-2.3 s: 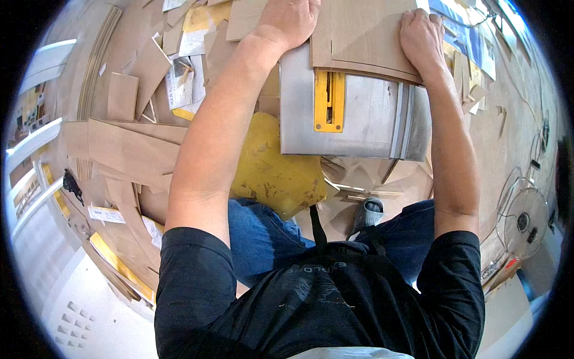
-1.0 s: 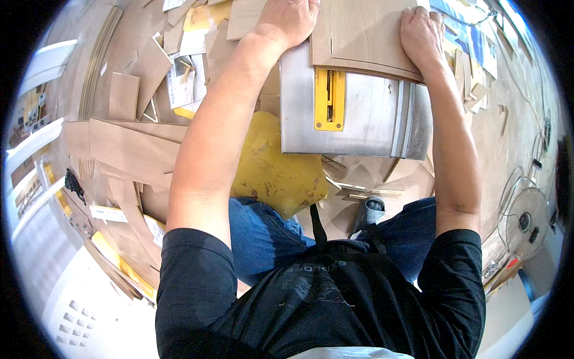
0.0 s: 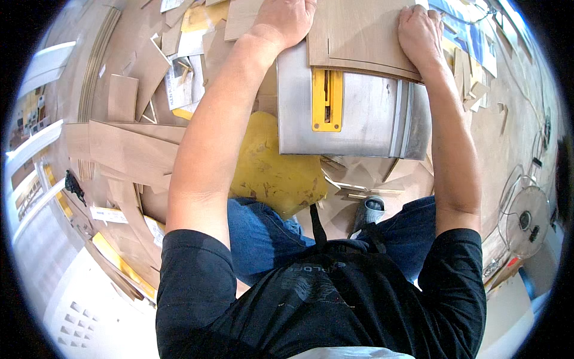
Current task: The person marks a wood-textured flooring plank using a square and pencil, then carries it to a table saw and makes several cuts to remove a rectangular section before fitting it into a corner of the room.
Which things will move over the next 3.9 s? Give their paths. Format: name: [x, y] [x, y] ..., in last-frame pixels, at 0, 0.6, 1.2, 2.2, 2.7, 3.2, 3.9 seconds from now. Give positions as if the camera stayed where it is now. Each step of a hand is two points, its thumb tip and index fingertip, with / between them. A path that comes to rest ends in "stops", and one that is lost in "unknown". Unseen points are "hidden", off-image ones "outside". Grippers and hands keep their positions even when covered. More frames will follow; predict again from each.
right hand: [411, 12]/[418, 15] [410, 11]/[415, 15] [404, 8]/[414, 8] [407, 12]/[415, 15] [404, 18]/[415, 17] [408, 23]/[416, 24] [409, 34]/[417, 35]

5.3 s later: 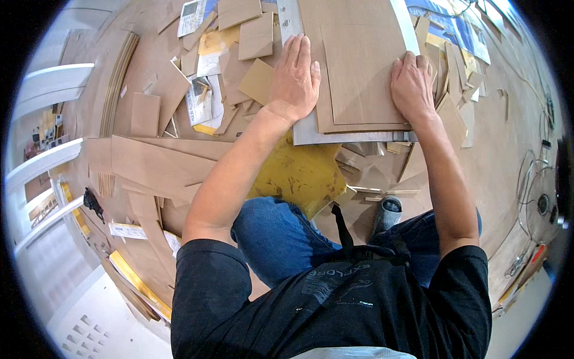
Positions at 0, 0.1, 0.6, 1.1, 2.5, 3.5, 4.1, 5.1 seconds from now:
long wood-textured flooring plank: [357, 49] [357, 51] [357, 57] [359, 58] [407, 83] [374, 35] outside [383, 1]
left hand: [315, 65]/[304, 40] [316, 67]/[305, 42] [318, 76]/[305, 49] [319, 80]/[305, 52] [388, 183]/[376, 155] [114, 172]/[167, 120] [178, 18]/[187, 15] [268, 13]/[268, 18]
right hand: [398, 61]/[407, 59] [399, 63]/[408, 61] [400, 73]/[411, 68] [401, 75]/[411, 72] [461, 160]/[466, 140] outside outside [465, 36]/[459, 33]

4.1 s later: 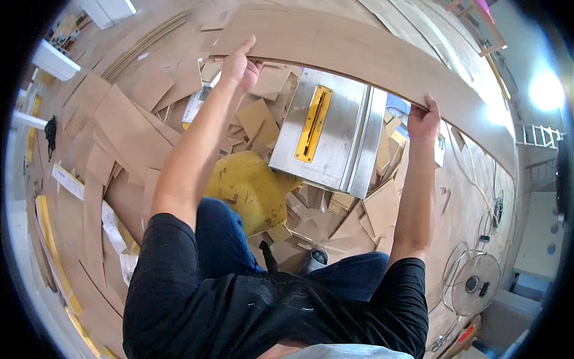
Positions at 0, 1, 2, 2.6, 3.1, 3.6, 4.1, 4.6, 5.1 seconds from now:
long wood-textured flooring plank: [377, 58] [371, 96] [366, 102] [372, 107] [366, 108] [361, 111] [373, 120] [365, 120] [368, 126]
left hand: [250, 38]/[253, 40] [293, 71]/[289, 74] [291, 80]/[285, 80] [292, 81]/[285, 82] [293, 85]/[284, 83] [288, 88]/[281, 88] [289, 93]/[283, 94] [286, 98]/[280, 99] [284, 105]/[277, 104]
right hand: [429, 98]/[428, 94] [424, 138]/[420, 135] [426, 142]/[422, 136] [428, 145]/[423, 142] [428, 149]/[423, 144] [424, 151]/[421, 146] [427, 157]/[423, 154] [424, 158]/[422, 156] [425, 165]/[423, 159]

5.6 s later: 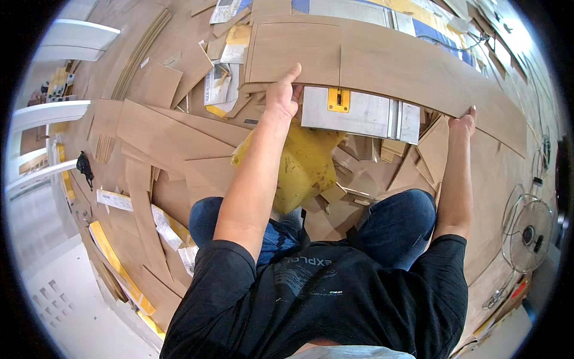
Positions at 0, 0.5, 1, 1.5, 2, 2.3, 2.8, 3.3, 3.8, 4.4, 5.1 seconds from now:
long wood-textured flooring plank: [402, 66] [399, 74] [398, 80] [398, 83] [398, 83] [397, 83] [397, 79] [431, 51] outside [124, 114] hidden
rectangular wood-textured plank piece: hidden hidden hidden hidden hidden hidden [293, 72] [231, 74] [237, 108] [237, 108] hidden
left hand: [299, 66]/[292, 66] [297, 77]/[291, 77] [296, 83]/[290, 83] [297, 87]/[290, 84] [298, 87]/[293, 86] [296, 88]/[291, 86] [296, 87]/[292, 86] [202, 85]/[215, 90] unknown
right hand: [473, 105]/[469, 101] [472, 114]/[468, 110] [473, 119]/[469, 116] [474, 123]/[471, 118] [476, 124]/[472, 117] [474, 123]/[471, 119] [474, 122]/[470, 116] [491, 109]/[486, 98] [489, 16]/outside outside/[378, 4] [372, 357]/[354, 337]

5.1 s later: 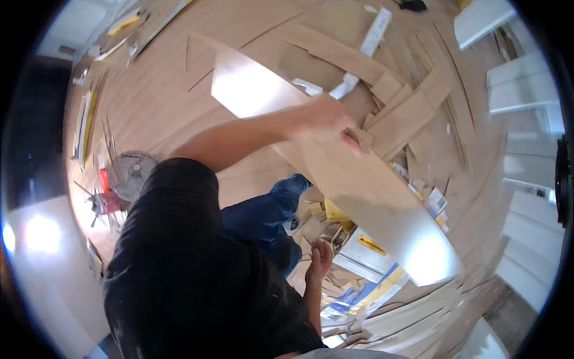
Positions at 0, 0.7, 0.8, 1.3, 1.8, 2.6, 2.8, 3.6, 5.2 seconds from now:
long wood-textured flooring plank: [345, 171] [445, 39] outside outside outside outside hidden hidden outside
left hand: [354, 155]/[338, 131] [189, 5]/outside [184, 3]/outside [156, 80]/[157, 84] outside outside outside unknown
right hand: [320, 253]/[326, 247] [415, 57]/[453, 77] outside/[425, 8] outside outside outside unknown

